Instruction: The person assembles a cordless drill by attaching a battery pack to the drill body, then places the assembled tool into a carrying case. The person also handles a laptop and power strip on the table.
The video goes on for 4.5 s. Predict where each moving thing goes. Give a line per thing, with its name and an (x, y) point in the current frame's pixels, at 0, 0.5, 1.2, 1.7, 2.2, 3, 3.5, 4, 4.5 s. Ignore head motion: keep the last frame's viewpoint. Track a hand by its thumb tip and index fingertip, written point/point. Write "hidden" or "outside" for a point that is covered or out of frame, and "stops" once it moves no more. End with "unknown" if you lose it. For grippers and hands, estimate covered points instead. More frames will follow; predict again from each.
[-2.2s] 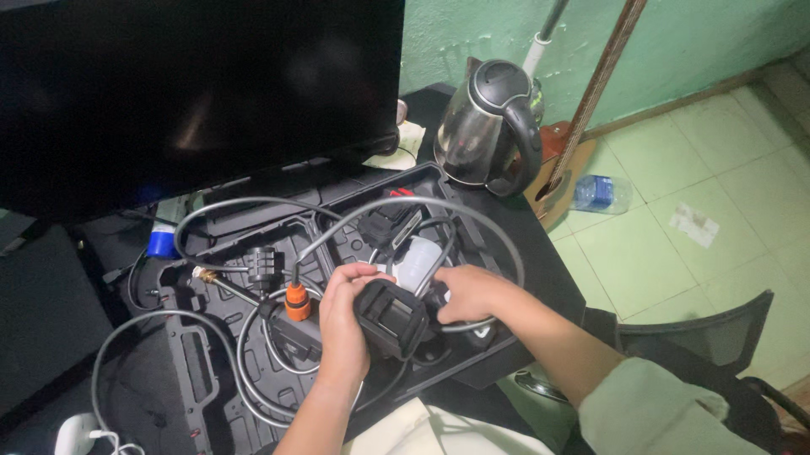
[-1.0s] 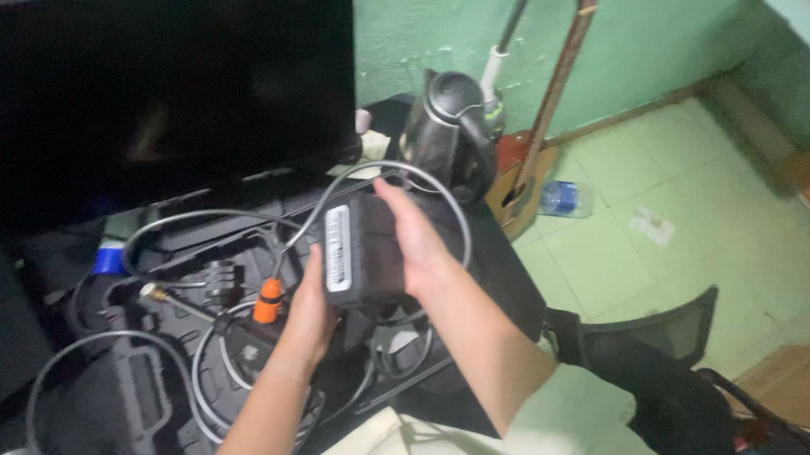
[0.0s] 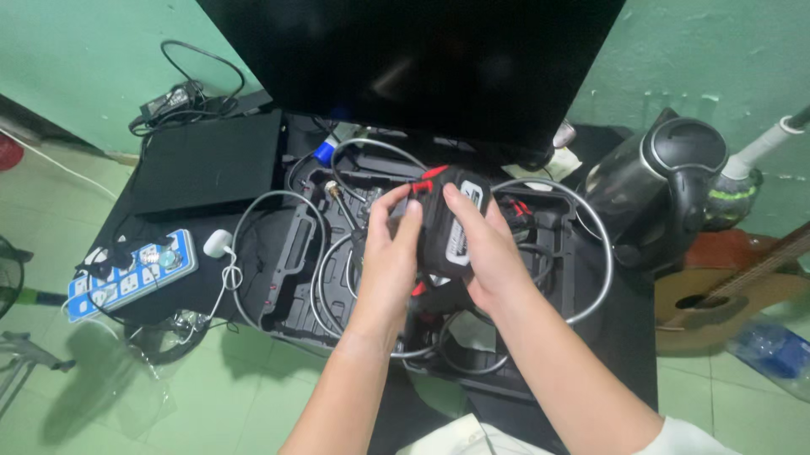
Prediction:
black battery pack with white 199V label: (445, 224) (434, 225) (434, 250) (486, 251) (500, 234) (534, 299) (526, 293) (511, 291) (489, 293)
left hand: (412, 202)/(413, 188) (411, 200)/(429, 201) (416, 231)/(416, 214) (453, 238)/(455, 206) (457, 209)/(487, 211) (495, 268)/(477, 260) (452, 258)/(464, 260) stops
right hand: (453, 191)/(447, 185) (460, 189)/(440, 191) (430, 241)/(440, 199) (504, 220)/(495, 192) (534, 218)/(500, 211) (549, 262)/(533, 263) (551, 258)/(522, 260) (531, 260)/(519, 265) (520, 251)/(508, 281)

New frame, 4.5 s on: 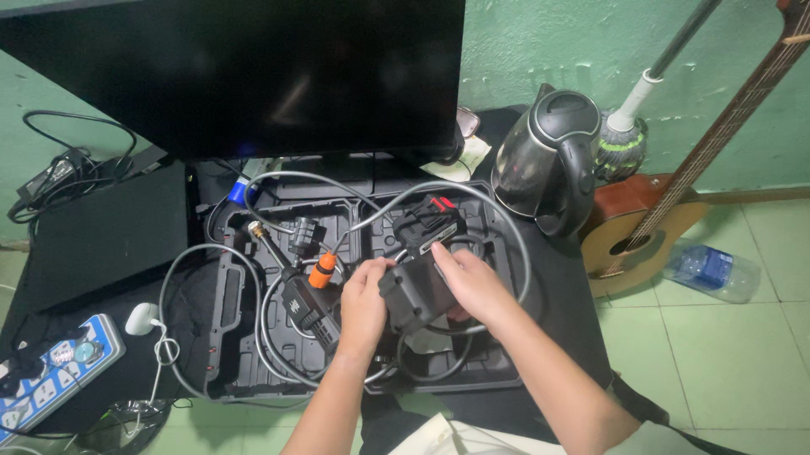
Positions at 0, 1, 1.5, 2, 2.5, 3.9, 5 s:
black battery pack with white 199V label: (419, 291) (447, 278) (428, 300) (425, 308) (413, 296) (424, 287) (424, 284)
left hand: (377, 262)/(394, 267) (362, 260)/(389, 265) (367, 260)/(390, 265) (367, 260)/(390, 265) (370, 262)/(387, 265) (450, 336)/(393, 256) (451, 329)/(389, 257)
right hand: (434, 244)/(436, 274) (452, 275)/(437, 280) (426, 310)/(449, 287) (421, 324)/(443, 276) (409, 308)/(445, 260) (421, 289)/(444, 262) (424, 281)/(440, 261)

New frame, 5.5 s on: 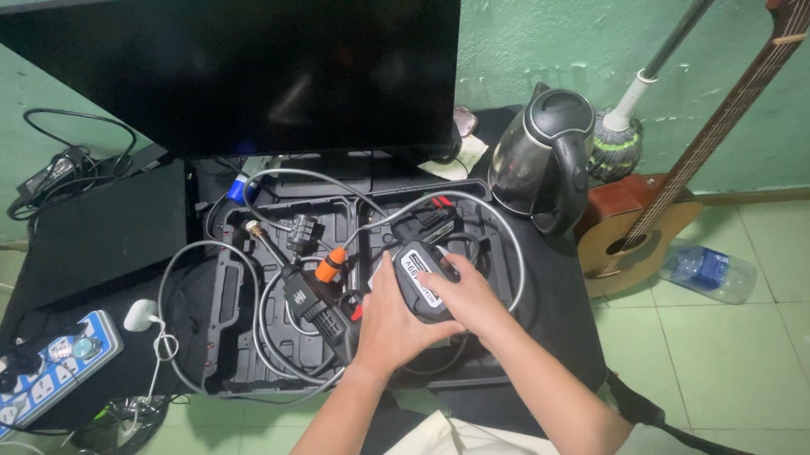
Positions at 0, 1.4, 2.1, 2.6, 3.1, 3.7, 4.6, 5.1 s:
black cordless tool body with orange hose connector: (337, 320) (336, 320) (333, 318) (334, 317) (334, 318) (337, 319) (329, 320) (319, 304)
left hand: (458, 327)/(383, 253) (452, 314)/(391, 254) (456, 315)/(393, 252) (457, 315)/(395, 253) (455, 312)/(396, 253) (422, 289)/(399, 254) (399, 279)/(392, 262) (353, 279)/(361, 271)
right hand: (423, 275)/(443, 258) (418, 272)/(440, 252) (418, 272)/(429, 243) (415, 280)/(426, 249) (414, 280)/(423, 249) (417, 274)/(426, 243) (410, 257)/(417, 235) (420, 218)/(444, 208)

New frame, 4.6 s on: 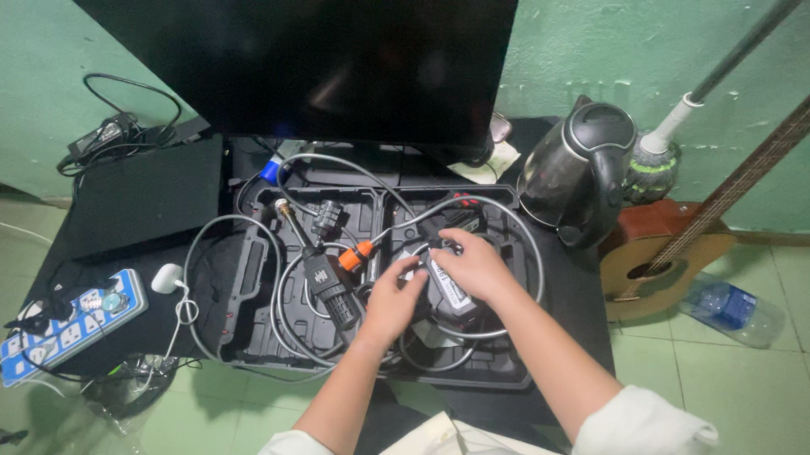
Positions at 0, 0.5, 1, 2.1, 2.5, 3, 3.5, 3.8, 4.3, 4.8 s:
black cordless tool body with orange hose connector: (351, 307) (340, 289) (338, 288) (104, 193) stops
black Acer laptop: (147, 196) (147, 196) (147, 196) (147, 196) (147, 196) (105, 171) (116, 176) (118, 168) (98, 170) (96, 173)
left hand: (421, 276)/(415, 259) (376, 270)/(383, 263) (361, 264)/(372, 262) (40, 162)/(54, 166) (64, 150)/(76, 155) (141, 219)/(157, 231) (151, 226)/(174, 224) (147, 219)/(177, 220) (95, 162)/(76, 150) (81, 169)/(62, 173)
right hand: (435, 255)/(443, 234) (447, 218)/(471, 211) (451, 205)/(465, 204) (83, 153)/(101, 151) (88, 111)/(104, 113) (144, 121)/(157, 116) (136, 123)/(155, 121) (151, 120)/(160, 118) (154, 132)/(163, 131) (144, 121)/(150, 117)

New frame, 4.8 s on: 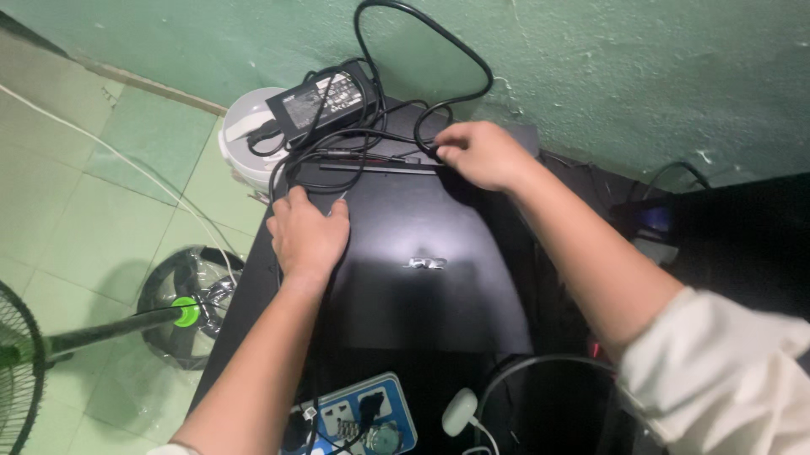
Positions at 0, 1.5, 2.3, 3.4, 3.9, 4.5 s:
black Acer laptop: (418, 259) (437, 264) (440, 246) stops
left hand: (341, 205)/(299, 192) (461, 340)/(506, 281) (467, 344)/(506, 295) (437, 279)/(431, 274) (449, 312)/(405, 232) (454, 323)/(408, 235)
right hand: (442, 152)/(439, 140) (570, 326)/(582, 330) (714, 332)/(713, 346) (491, 255)/(493, 244) (452, 142)/(451, 135) (453, 126)/(449, 128)

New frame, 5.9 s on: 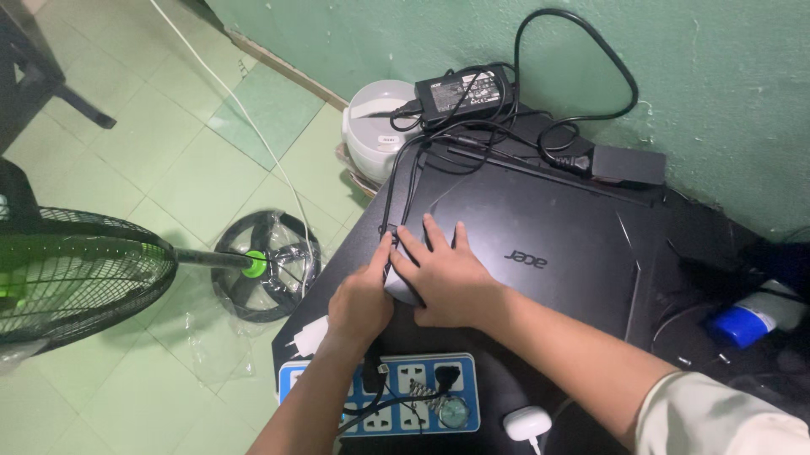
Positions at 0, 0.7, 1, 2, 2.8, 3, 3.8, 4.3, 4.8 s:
blue and white power strip: (380, 396) (380, 396) (380, 396) (380, 396) (380, 396) (392, 372) (414, 404) (405, 391) (393, 400)
looped black cable: (392, 234) (387, 260) (383, 266) (393, 252) (420, 256) stops
left hand: (381, 288)/(387, 234) (368, 285)/(362, 236) (371, 273)/(364, 242) (369, 235)/(370, 232) (365, 282)/(361, 274) (382, 349)/(381, 325) (371, 396)/(363, 372) (351, 370)/(356, 356) (354, 379)/(357, 364)
right hand: (428, 319)/(395, 250) (435, 321)/(390, 267) (429, 318)/(396, 277) (428, 306)/(402, 260) (444, 300)/(453, 287) (466, 325)/(471, 318) (396, 395)/(405, 387) (372, 389)/(375, 387) (394, 362)/(399, 338)

